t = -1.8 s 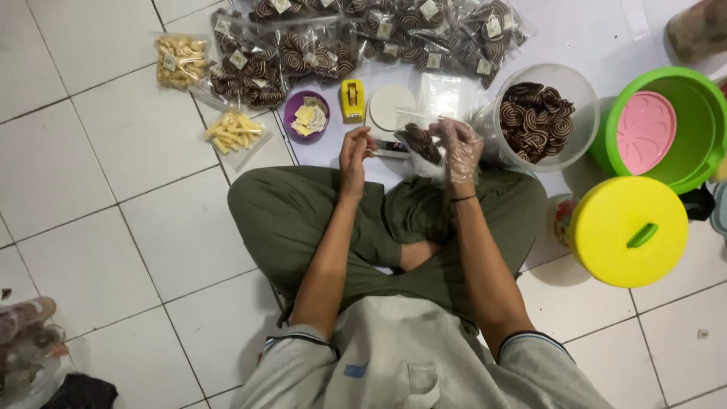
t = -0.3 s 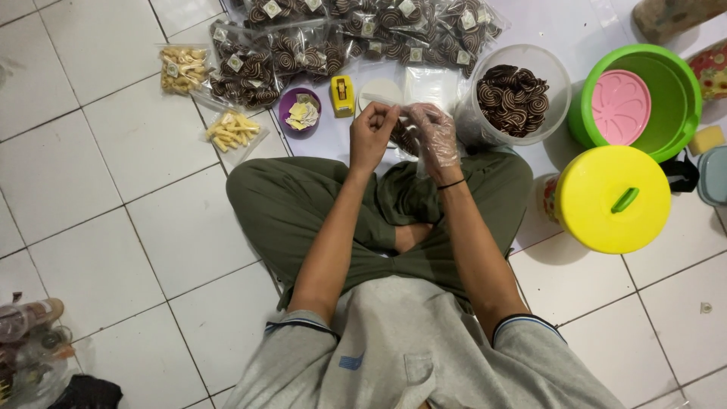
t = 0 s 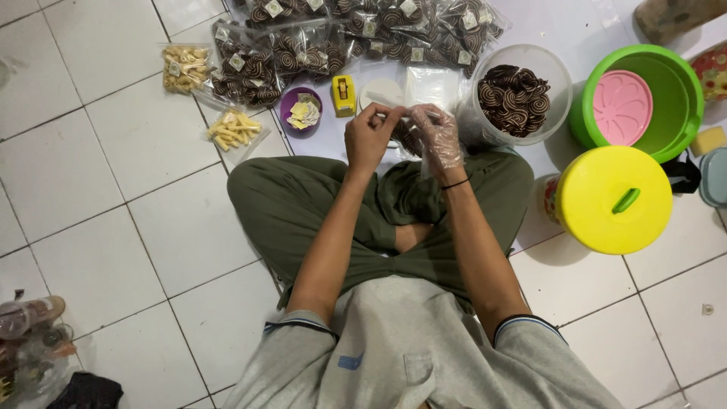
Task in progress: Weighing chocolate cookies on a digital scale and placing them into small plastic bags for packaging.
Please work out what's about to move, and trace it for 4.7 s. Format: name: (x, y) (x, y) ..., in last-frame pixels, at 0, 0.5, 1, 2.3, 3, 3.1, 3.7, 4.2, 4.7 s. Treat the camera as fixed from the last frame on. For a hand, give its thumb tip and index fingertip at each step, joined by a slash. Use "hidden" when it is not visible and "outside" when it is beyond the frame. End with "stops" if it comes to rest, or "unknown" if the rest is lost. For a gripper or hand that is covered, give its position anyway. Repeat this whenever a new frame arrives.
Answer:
clear plastic bag of chocolate cookies: (403, 132) (406, 126) (403, 122) (373, 132) (373, 62) (370, 50) (378, 57) stops
left hand: (402, 108)/(392, 121) (401, 115)/(373, 102) (406, 106)/(401, 98) (373, 106)/(368, 108) (371, 77)/(348, 55) (362, 74)/(340, 48) (354, 86)/(354, 66) (376, 148)/(373, 135) (374, 154)/(367, 136)
right hand: (414, 106)/(411, 111) (420, 99)/(416, 103) (418, 96)/(417, 102) (387, 144)/(389, 134) (395, 73)/(400, 64) (394, 63)/(402, 48) (410, 71)/(410, 59) (419, 121)/(421, 108) (407, 121)/(407, 100)

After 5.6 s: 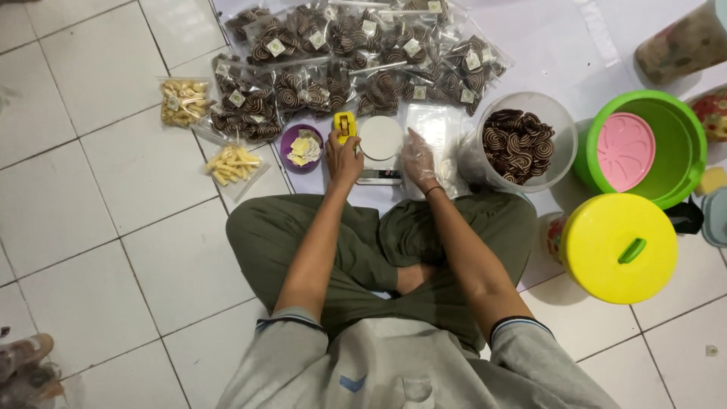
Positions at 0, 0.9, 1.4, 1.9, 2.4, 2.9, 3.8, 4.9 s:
small clear plastic bag: hidden hidden hidden hidden hidden (433, 150) (427, 170) (415, 159)
left hand: (361, 153)/(360, 142) (395, 169)/(395, 166) (419, 183)/(417, 170) (423, 184)/(427, 176) (423, 185)/(427, 176) (430, 177)/(429, 179) (399, 164)/(400, 169) (373, 154)/(373, 147)
right hand: (407, 148)/(408, 127) (434, 173)/(430, 153) (434, 178)/(430, 162) (436, 161)/(436, 168) (437, 168)/(437, 171) (438, 170)/(437, 172) (443, 158)/(440, 147) (459, 147)/(453, 144)

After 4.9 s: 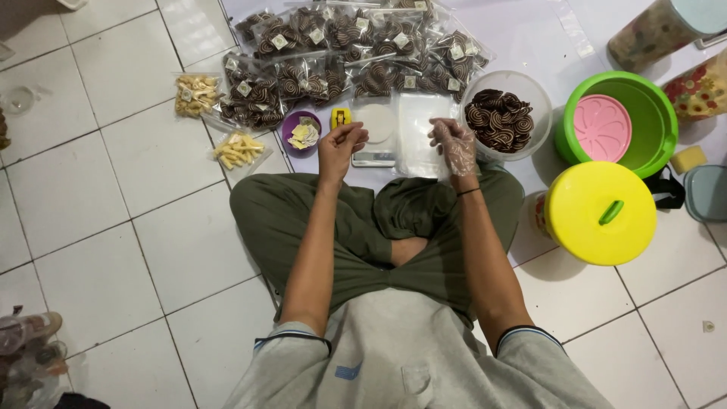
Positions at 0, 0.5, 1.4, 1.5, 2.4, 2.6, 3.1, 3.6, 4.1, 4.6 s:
small clear plastic bag: (398, 134) (403, 133) (408, 154) (406, 155) (405, 149) (408, 154) (415, 153) (422, 151) (427, 148) (425, 145)
left hand: (359, 129)/(360, 123) (368, 132)/(345, 110) (398, 149)/(402, 145) (397, 151)/(400, 149) (391, 137)/(385, 137) (408, 145)/(407, 142) (397, 139)/(397, 137) (416, 136)/(411, 140) (417, 137)/(414, 135) (404, 130)/(414, 134)
right hand: (437, 122)/(432, 121) (434, 119)/(434, 122) (418, 132)/(416, 129) (412, 141)/(412, 141) (421, 140)/(422, 142) (412, 144)/(417, 132) (434, 152)/(435, 135) (453, 135)/(446, 135) (470, 126)/(471, 108) (460, 123)/(470, 114)

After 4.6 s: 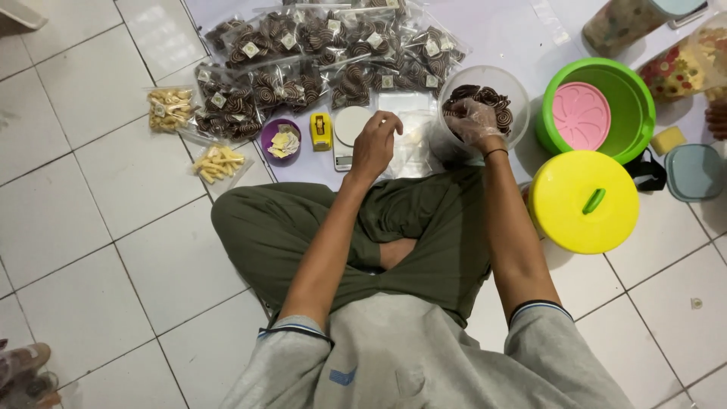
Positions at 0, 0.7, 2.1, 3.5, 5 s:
small clear plastic bag: (411, 145) (416, 146) (415, 157) (419, 158) (423, 158)
left hand: (389, 131)/(399, 135) (403, 135)/(411, 121) (400, 145)/(409, 128) (410, 143)/(419, 123) (411, 145)/(420, 118)
right hand: (445, 121)/(455, 111) (412, 129)/(421, 106) (419, 148)/(420, 151) (462, 142)/(460, 124) (432, 126)/(432, 116)

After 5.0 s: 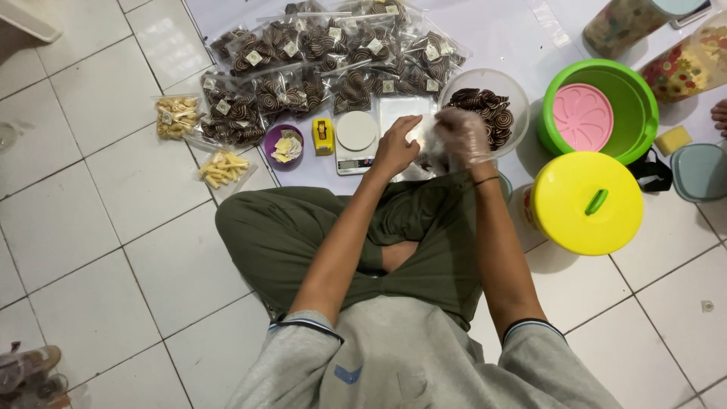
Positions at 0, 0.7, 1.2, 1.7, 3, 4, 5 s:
right hand: (432, 124)/(433, 115) (452, 128)/(455, 119) (434, 128)/(439, 110) (460, 151)/(472, 120) (465, 121)/(469, 106) (464, 118)/(462, 115) (451, 114)/(447, 111)

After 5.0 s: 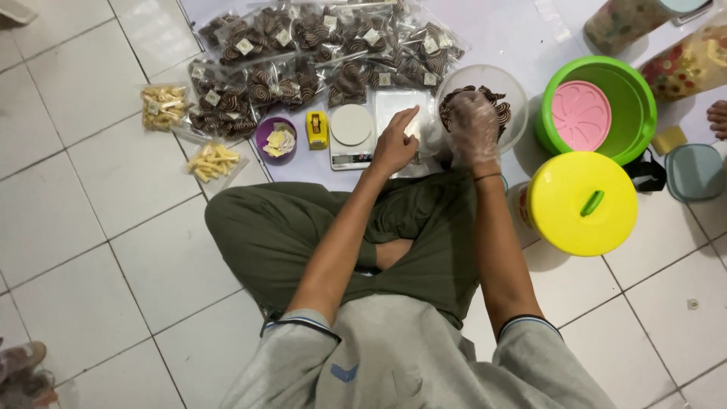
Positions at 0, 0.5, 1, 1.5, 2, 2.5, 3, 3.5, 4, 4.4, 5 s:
small clear plastic bag: (420, 148) (417, 146) (417, 147) (419, 149) (420, 149) (420, 149) (417, 145) (409, 142) (402, 133) (352, 118) (349, 130)
chocolate swirl cookie: hidden hidden hidden hidden (465, 118) (419, 128) hidden hidden hidden hidden hidden
left hand: (411, 140)/(417, 107) (408, 137)/(415, 105) (407, 139)/(414, 107) (413, 139)/(421, 108) (409, 139)/(417, 107) (415, 142)/(419, 108) (411, 138)/(416, 107) (396, 128)/(399, 96) (340, 121)/(333, 108) (290, 141)/(284, 130) (293, 140)/(287, 129)
right hand: (455, 109)/(450, 106) (441, 130)/(443, 104) (458, 120)/(454, 112) (452, 145)/(452, 137) (468, 106)/(469, 101) (421, 117)/(422, 113) (424, 138)/(418, 123) (437, 143)/(415, 134) (405, 119)/(411, 122) (386, 109)/(387, 110) (393, 131)/(406, 109)

